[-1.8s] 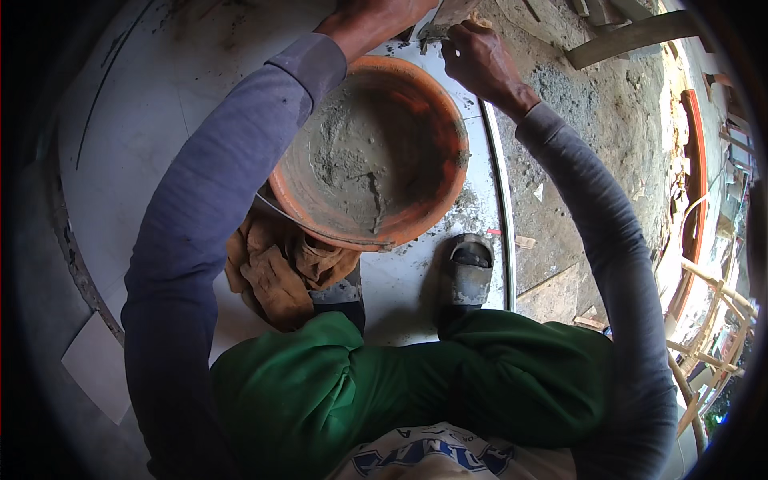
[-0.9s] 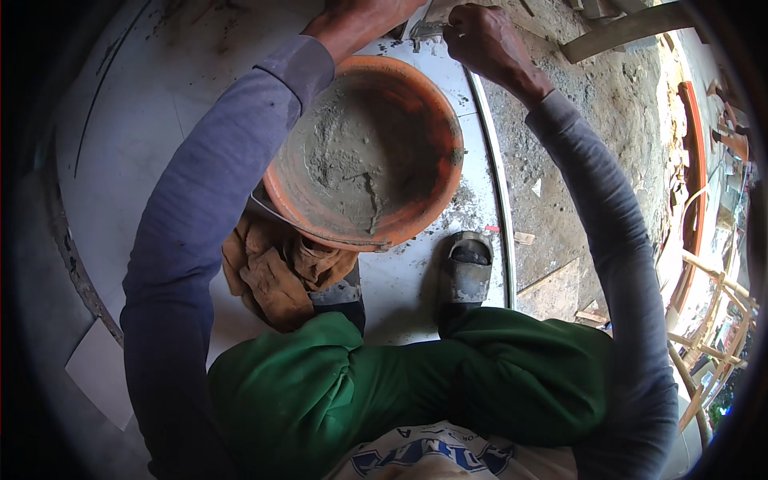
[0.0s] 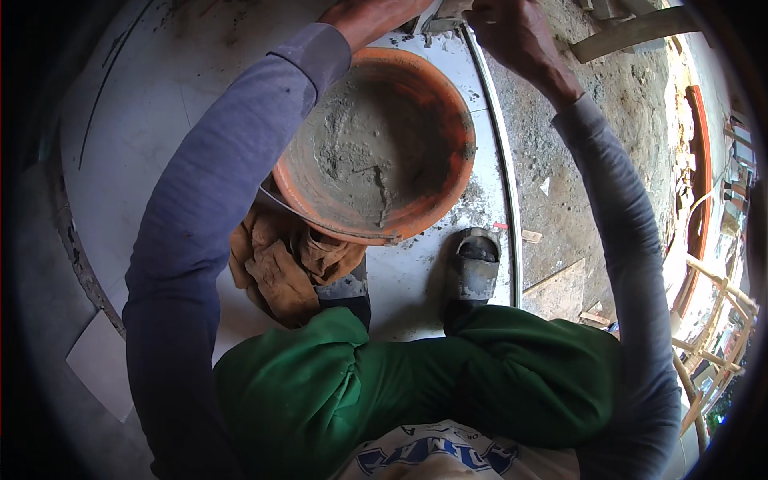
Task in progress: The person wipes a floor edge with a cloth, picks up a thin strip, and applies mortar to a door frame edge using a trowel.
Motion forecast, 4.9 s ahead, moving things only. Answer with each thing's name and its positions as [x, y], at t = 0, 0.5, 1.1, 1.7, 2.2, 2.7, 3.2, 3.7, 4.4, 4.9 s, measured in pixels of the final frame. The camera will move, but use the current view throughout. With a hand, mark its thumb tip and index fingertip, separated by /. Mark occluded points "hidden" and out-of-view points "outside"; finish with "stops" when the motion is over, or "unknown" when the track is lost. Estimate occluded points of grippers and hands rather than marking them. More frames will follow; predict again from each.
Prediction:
small trowel with wooden handle: [461, 19] [458, 27] [460, 26] [443, 23] [456, 23] [456, 51] [449, 35] [471, 31] [470, 23] [550, 49]
thin white tile strip: [425, 17] [425, 17] [426, 17] [423, 17] [424, 17] [424, 18] [424, 18] [427, 15] [429, 10] outside
right hand: [478, 10]/[487, 13] [467, 30]/[471, 28] [478, 29]/[483, 31] [466, 19]/[470, 20] [474, 18]/[481, 20] [465, 60]/[470, 58] [450, 48]/[452, 42] [484, 33]/[484, 29] [488, 20]/[493, 25] [581, 66]/[575, 63]

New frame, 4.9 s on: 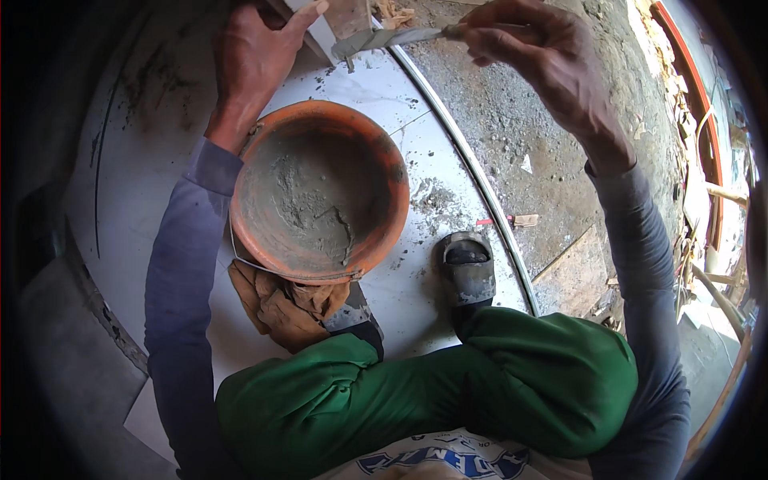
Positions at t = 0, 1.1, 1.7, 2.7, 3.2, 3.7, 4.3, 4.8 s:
small trowel with wooden handle: [432, 34] [401, 165] [337, 194] [415, 130] [404, 57] [383, 46] [393, 41] [393, 52]
thin white tile strip: [310, 24] [257, 14] [327, 59] outside [255, 18] [248, 24] [257, 9] [267, 1]
left hand: [321, 15]/[275, 20] [301, 15]/[273, 9] [323, 1]/[288, 8] [320, 11]/[282, 25] [305, 18]/[274, 22] [301, 23]/[274, 30] [318, 14]/[291, 20] [321, 13]/[291, 22]
right hand: [474, 35]/[470, 34] [441, 181]/[437, 162] [372, 191]/[374, 180] [435, 138]/[423, 135] [412, 83]/[413, 73] [388, 76]/[394, 63] [403, 64]/[404, 51] [402, 77]/[403, 68]

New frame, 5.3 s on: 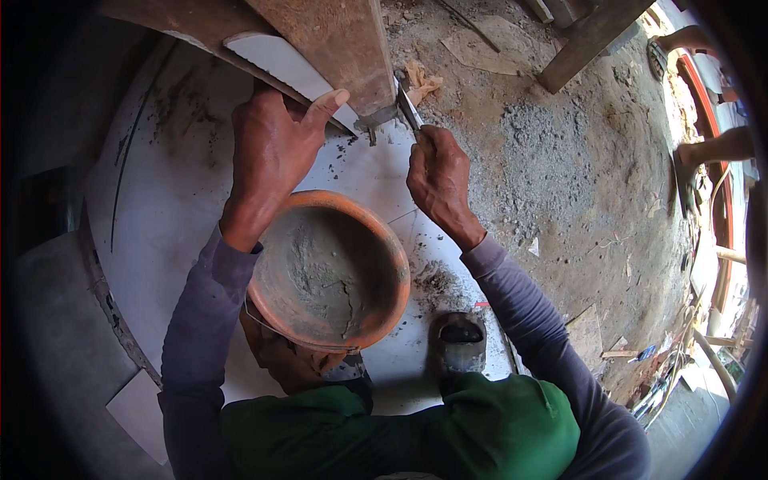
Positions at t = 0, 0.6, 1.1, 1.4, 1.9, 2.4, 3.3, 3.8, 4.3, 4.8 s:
small trowel with wooden handle: [414, 122] [415, 120] [405, 119] [436, 152] [444, 175] [452, 205] [466, 177] [437, 138] [412, 129] [410, 140]
thin white tile strip: [288, 71] [282, 73] [281, 84] [288, 96] [288, 80] [288, 75] [284, 80] [285, 66] [317, 75] [328, 85]
right hand: [419, 150]/[421, 134] [423, 142]/[427, 126] [408, 144]/[412, 133] [439, 174]/[448, 157] [433, 214]/[444, 191] [456, 213]/[439, 218] [480, 191]/[474, 178] [457, 162]/[453, 152] [425, 154]/[427, 146] [419, 159]/[423, 156]

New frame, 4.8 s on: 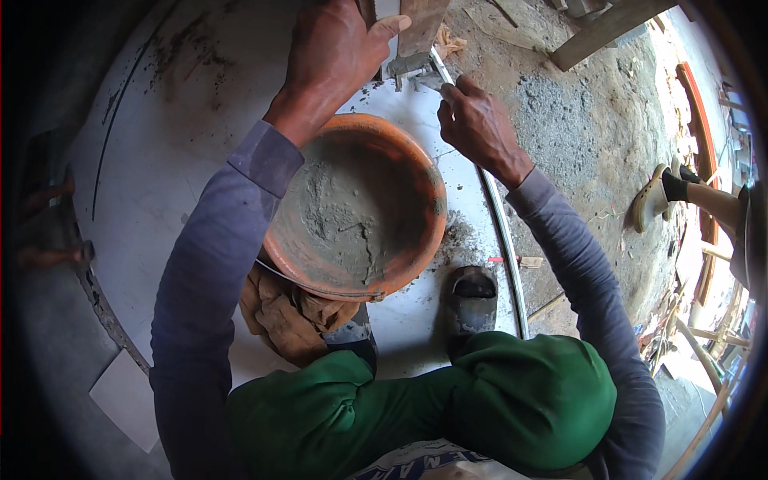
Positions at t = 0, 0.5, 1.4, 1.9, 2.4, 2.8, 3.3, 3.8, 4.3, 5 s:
small trowel with wooden handle: [442, 86] [421, 60] [410, 74] [411, 77] [424, 71] [448, 107] [320, 243] [389, 194] [488, 129] [416, 57]
left hand: [403, 16]/[371, 11] [401, 10]/[364, 8] [397, 14]/[364, 15] [399, 16]/[365, 14] [399, 15]/[360, 15] [410, 16]/[369, 11] [416, 7]/outside [410, 5]/outside [400, 12]/[361, 3] [402, 16]/[360, 15]
right hand: [448, 105]/[452, 104] [440, 49]/[440, 39] [412, 80]/[418, 71] [421, 75]/[427, 64] [437, 66]/[441, 55] [474, 123]/[472, 107] [370, 268]/[329, 240] [355, 261]/[309, 255] [520, 146]/[525, 119] [436, 46]/[433, 47]

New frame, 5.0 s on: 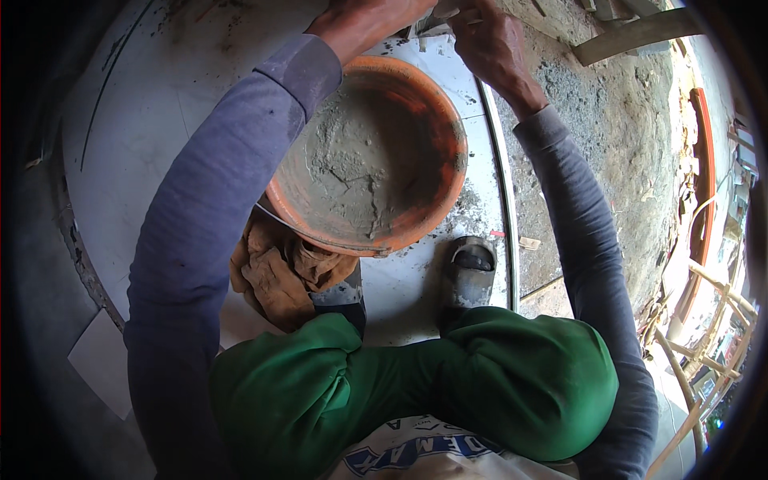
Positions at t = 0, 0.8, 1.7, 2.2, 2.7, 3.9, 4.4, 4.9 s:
small trowel with wooden handle: [451, 18] [459, 37] [445, 37] [456, 47] [446, 26] [472, 29] [464, 29] [461, 38]
right hand: [474, 11]/[470, 12] [466, 41]/[471, 40] [447, 47]/[456, 44] [464, 55]/[472, 53] [460, 18]/[463, 11] [487, 33]/[499, 29] [471, 25]/[480, 19] [463, 40]/[474, 33]

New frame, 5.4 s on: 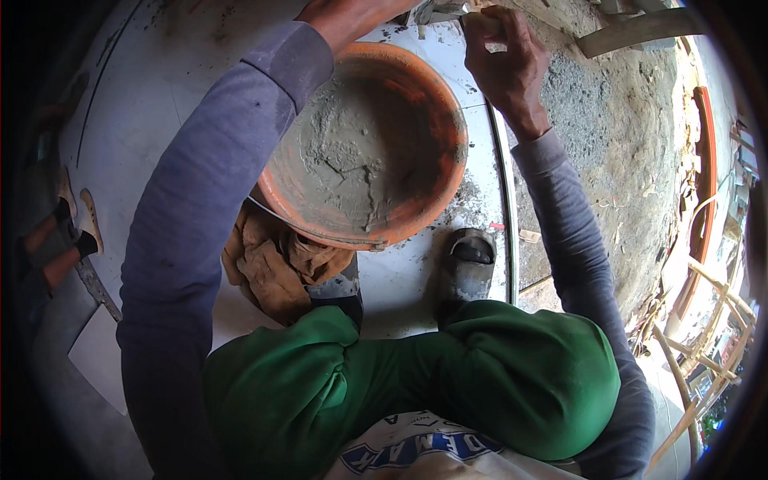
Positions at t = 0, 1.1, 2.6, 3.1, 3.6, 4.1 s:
small trowel with wooden handle: [458, 16] [464, 18] [424, 42] stops
right hand: [475, 24]/[485, 19] [473, 29]/[485, 22] [425, 71]/[432, 65] [431, 66]/[437, 61] [429, 76]/[434, 69] [427, 72]/[433, 65]

